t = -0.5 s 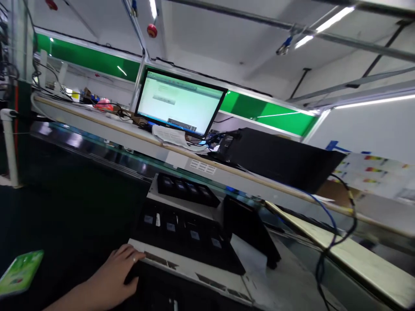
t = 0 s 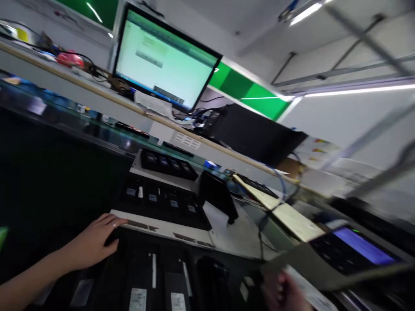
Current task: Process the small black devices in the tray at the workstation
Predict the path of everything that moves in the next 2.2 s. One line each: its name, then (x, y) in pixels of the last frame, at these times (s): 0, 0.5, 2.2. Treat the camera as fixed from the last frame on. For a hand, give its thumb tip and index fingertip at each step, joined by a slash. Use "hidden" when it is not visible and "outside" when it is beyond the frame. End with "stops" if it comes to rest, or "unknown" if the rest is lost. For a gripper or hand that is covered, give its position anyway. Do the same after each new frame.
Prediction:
black tray of small devices: (165, 202) (165, 202) (158, 179)
left hand: (113, 239)/(124, 223) (112, 241)/(126, 225) (121, 254)/(134, 235)

